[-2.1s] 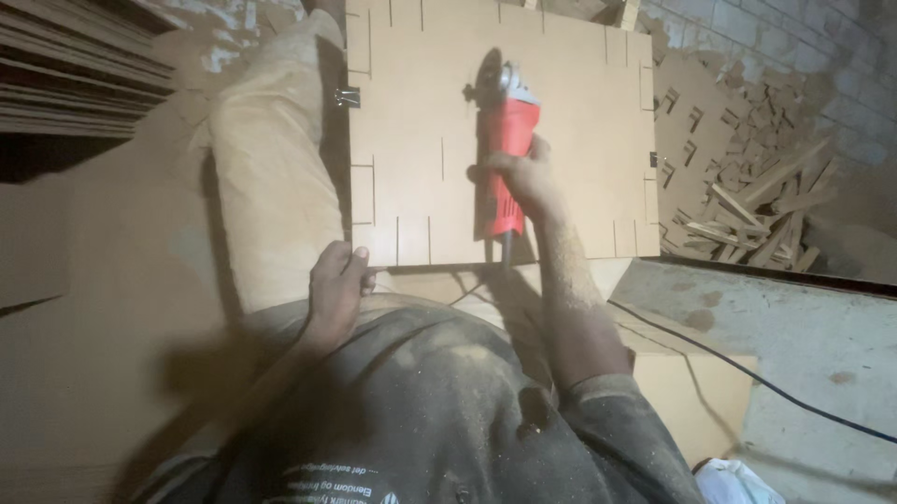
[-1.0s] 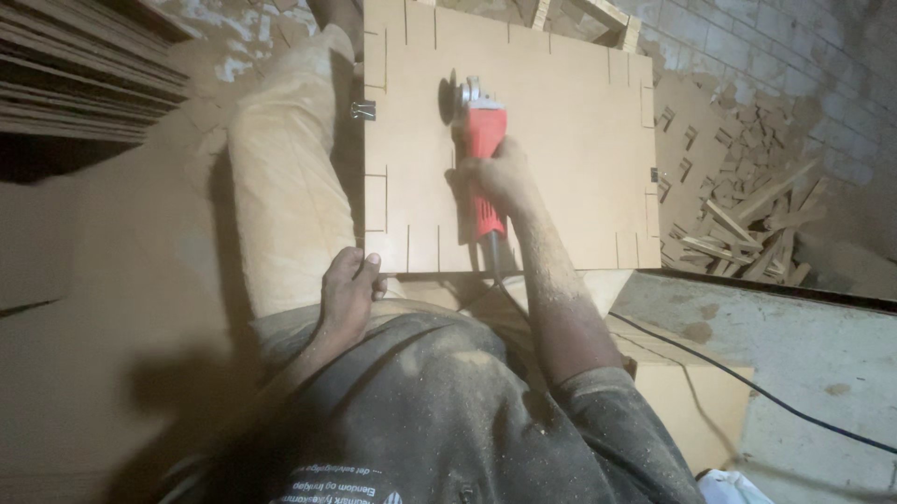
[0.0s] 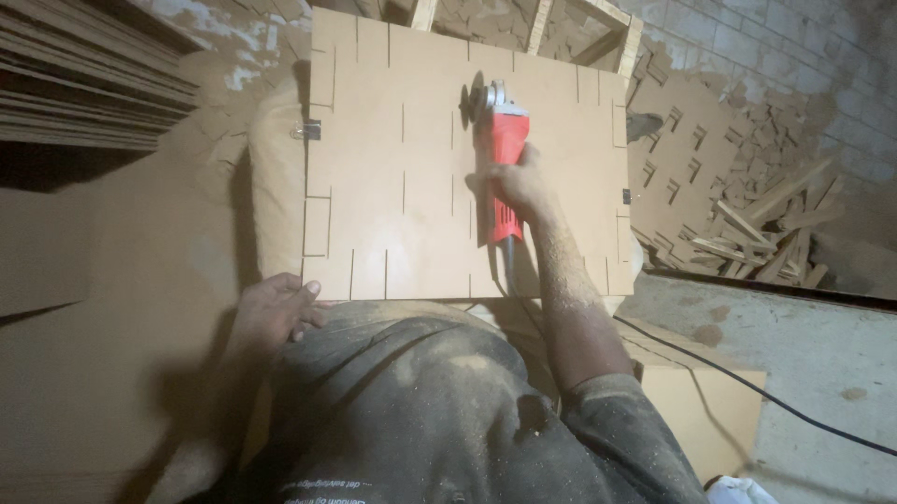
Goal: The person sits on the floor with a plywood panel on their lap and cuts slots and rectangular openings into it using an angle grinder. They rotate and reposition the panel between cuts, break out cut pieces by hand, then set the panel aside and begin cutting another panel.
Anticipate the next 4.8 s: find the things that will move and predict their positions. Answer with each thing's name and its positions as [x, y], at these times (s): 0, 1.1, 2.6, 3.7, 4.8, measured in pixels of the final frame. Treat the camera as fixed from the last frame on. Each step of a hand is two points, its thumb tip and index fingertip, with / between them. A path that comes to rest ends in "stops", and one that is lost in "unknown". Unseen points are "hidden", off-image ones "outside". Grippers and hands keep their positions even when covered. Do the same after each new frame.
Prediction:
red angle grinder: [506, 154] [542, 160] [567, 188] [575, 176] [595, 165]
slotted plywood panel with binder clips: [468, 168] [458, 169] [464, 163] [475, 159] [456, 128]
left hand: [315, 290]/[316, 303] [303, 285]/[305, 300] [302, 278]/[304, 293] [311, 274]/[312, 286] [459, 277]/[468, 209]
right hand: [484, 171]/[499, 147] [519, 175]/[527, 153] [543, 205]/[556, 178] [551, 200]/[561, 175] [575, 184]/[587, 162]

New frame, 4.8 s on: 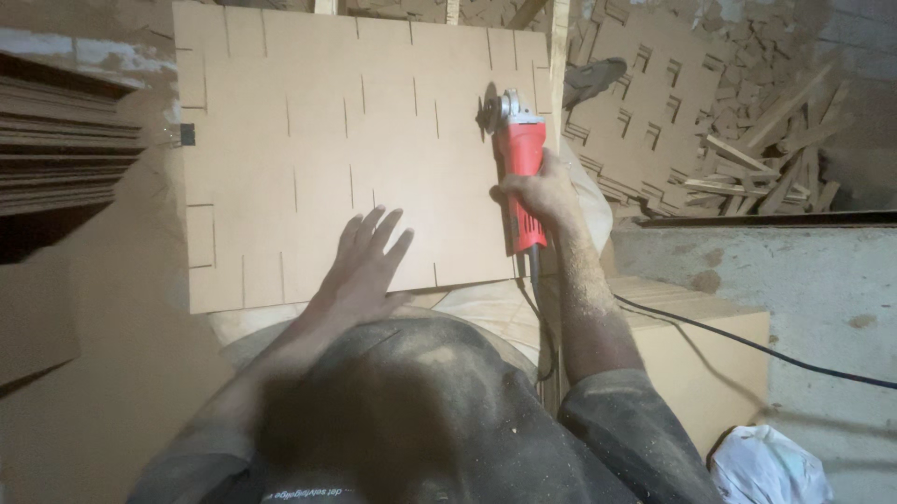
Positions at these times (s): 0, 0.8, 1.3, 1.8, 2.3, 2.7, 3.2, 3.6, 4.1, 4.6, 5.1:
red angle grinder: [521, 162] [526, 162] [541, 217] [536, 224] [537, 224] [512, 222] [518, 220] [514, 219] [511, 240] [511, 240] [502, 238]
slotted plywood panel with binder clips: [376, 154] [376, 153] [379, 155] [377, 150] [378, 150] [390, 144] [399, 145] [401, 145] [407, 147] stops
left hand: [409, 298]/[406, 229] [415, 293]/[414, 228] [421, 292]/[419, 227] [421, 288]/[418, 223] [423, 287]/[419, 222] [432, 281]/[429, 218] [441, 279]/[442, 216] [444, 278]/[443, 214] [430, 273]/[425, 224] stops
right hand: [504, 185]/[516, 160] [503, 188]/[520, 162] [516, 239]/[531, 202] [512, 247]/[531, 213] [512, 247]/[534, 215] [488, 246]/[505, 213] [490, 242]/[506, 208] [488, 240]/[500, 212] [490, 258]/[514, 222] [488, 257]/[502, 223] [465, 260]/[488, 230]

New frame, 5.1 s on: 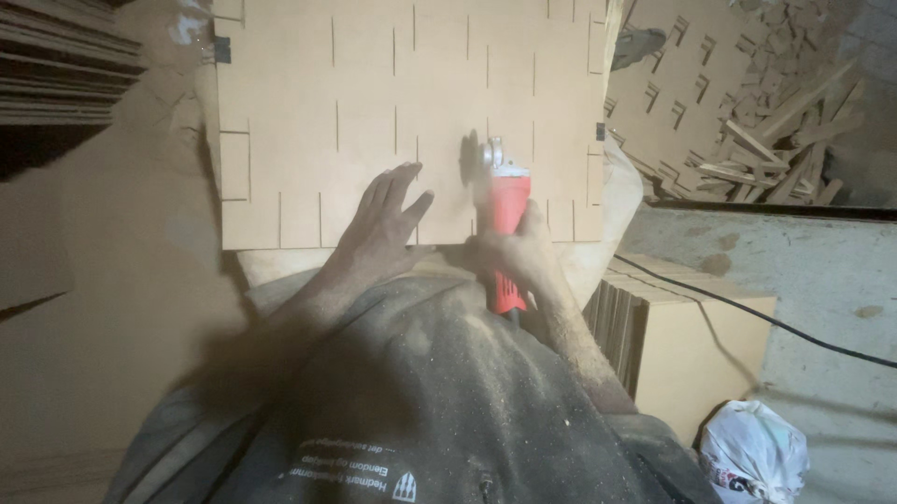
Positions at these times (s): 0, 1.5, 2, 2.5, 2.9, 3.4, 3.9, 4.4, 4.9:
red angle grinder: [507, 218] [701, 258] [648, 268] [591, 220] [588, 215] [585, 220] [590, 222] [603, 229] [559, 229]
slotted plywood panel with binder clips: [411, 106] outside [449, 46] [452, 86] [448, 89] [455, 96] [460, 98] [472, 91] [523, 110]
left hand: [432, 250]/[426, 194] [297, 30]/[299, 11] outside [491, 242]/[493, 249] [478, 221]/[493, 224] [483, 225]/[496, 226] [484, 279]/[490, 267] [392, 190]/[353, 154] [438, 208]/[409, 165]
right hand: [467, 240]/[491, 208] [668, 259]/[693, 245] [620, 278]/[640, 258] [569, 241]/[584, 211] [564, 236]/[580, 203] [560, 239]/[581, 204] [564, 240]/[582, 205] [583, 239]/[596, 207] [542, 249]/[553, 205]

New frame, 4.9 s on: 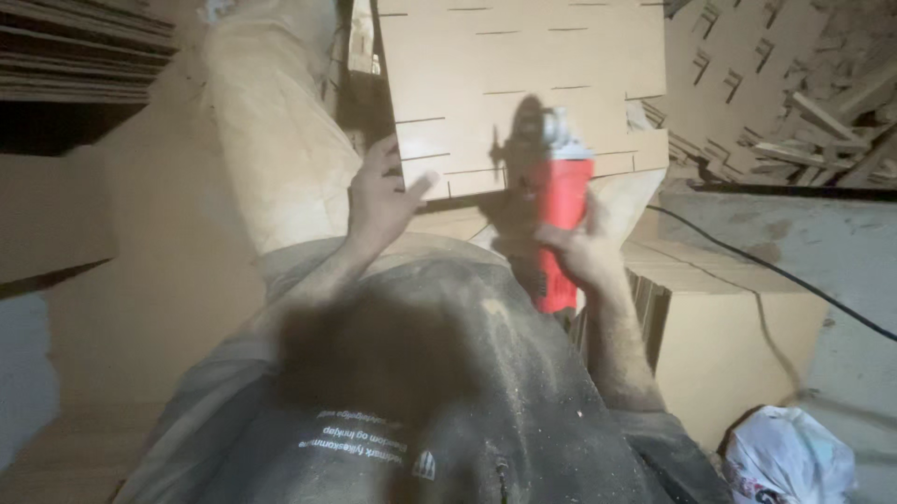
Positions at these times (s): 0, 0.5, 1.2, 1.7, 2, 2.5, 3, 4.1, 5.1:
red angle grinder: [561, 204] [512, 180] [505, 181] [519, 182] [569, 155] [575, 148] [589, 108] [509, 18] outside
slotted plywood panel with binder clips: [523, 73] [534, 51] [532, 50] [530, 55] [527, 29] outside [531, 59] [532, 66] [545, 74]
small rectangular plywood offcut: hidden hidden [397, 140] [412, 155] [402, 135] [477, 151] [426, 212] [376, 180] [376, 180]
left hand: [431, 182]/[402, 136] [427, 160]/[423, 145] [427, 163]/[424, 148] [431, 173]/[422, 153] [435, 114]/[437, 115] [419, 95]/[423, 85] [437, 157]/[445, 138] [431, 164]/[440, 157] [449, 172]/[456, 168]
right hand: [541, 226]/[555, 179] [495, 206]/[510, 163] [481, 196]/[493, 161] [500, 209]/[518, 171] [540, 176]/[562, 135] [551, 171]/[599, 129] [564, 130]/[572, 94] [490, 39]/[495, 4] [448, 11]/outside

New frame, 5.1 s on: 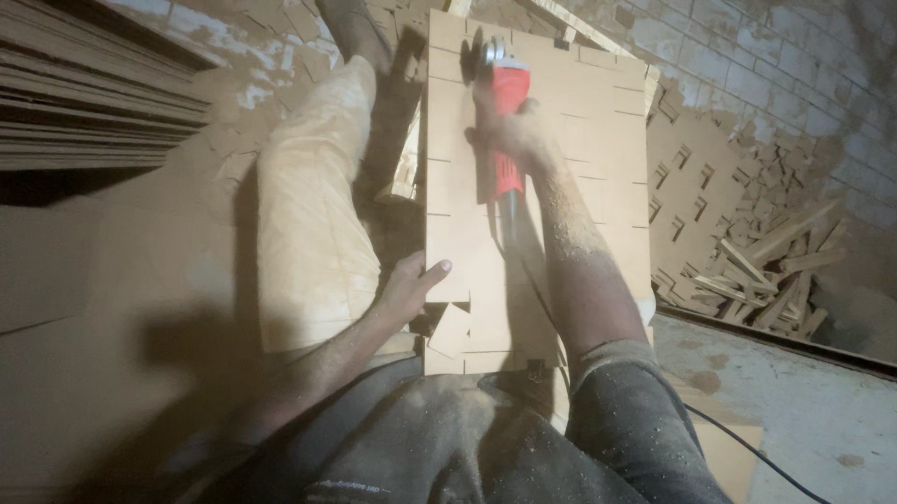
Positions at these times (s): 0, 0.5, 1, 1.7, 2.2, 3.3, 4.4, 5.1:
red angle grinder: [506, 112] [547, 139] [608, 158] [595, 155] [604, 166] [526, 162] [532, 178] [544, 167]
slotted plywood panel with binder clips: [538, 196] [518, 194] [476, 192] [469, 194] [472, 193] [514, 192] stops
left hand: [447, 263]/[451, 258] [419, 260]/[423, 258] [366, 243]/[354, 194] [357, 242]/[344, 191] [365, 239]/[367, 217] [432, 253]/[423, 226] [431, 252]/[427, 223] [427, 256]/[420, 226]
right hand: [468, 135]/[489, 95] [533, 146]/[539, 121] [585, 163]/[590, 141] [572, 167]/[582, 153] [587, 172]/[597, 149] [493, 175]/[509, 149] [504, 192]/[539, 160] [510, 181]/[523, 159]

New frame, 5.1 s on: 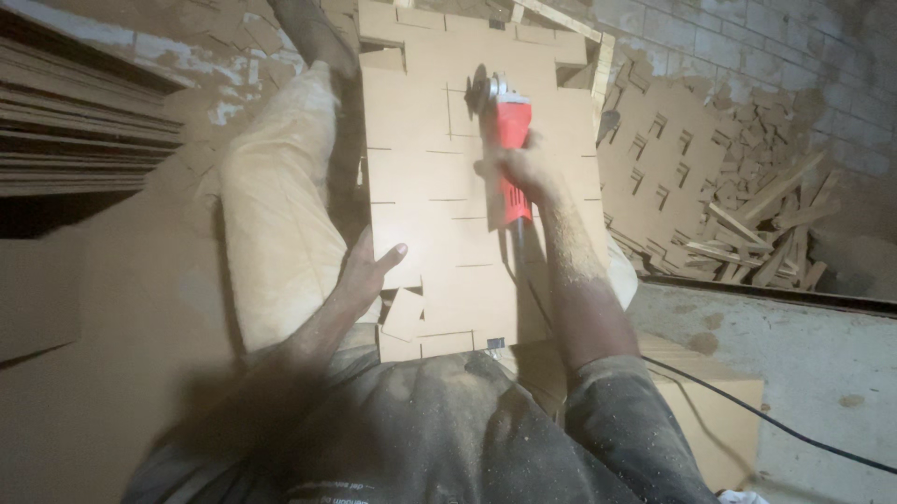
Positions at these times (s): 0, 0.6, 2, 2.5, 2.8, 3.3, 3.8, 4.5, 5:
red angle grinder: [510, 143] [506, 155] [527, 150] [533, 168] [549, 153] [545, 151] [542, 158] [545, 218] [541, 212]
slotted plywood panel with binder clips: [481, 176] [482, 176] [465, 176] [464, 174] stops
left hand: [405, 246]/[396, 219] [402, 247]/[395, 222] [375, 241]/[375, 215] [375, 238]/[368, 209] [379, 239]/[365, 207] [374, 242]/[360, 214] [375, 240]/[360, 212] stops
right hand: [477, 160]/[490, 137] [481, 177]/[492, 152] [500, 164]/[508, 152] [504, 183]/[515, 157] [524, 170]/[534, 143] [518, 167]/[526, 149] [517, 175]/[523, 153] [523, 239]/[544, 213] [516, 230]/[528, 211]

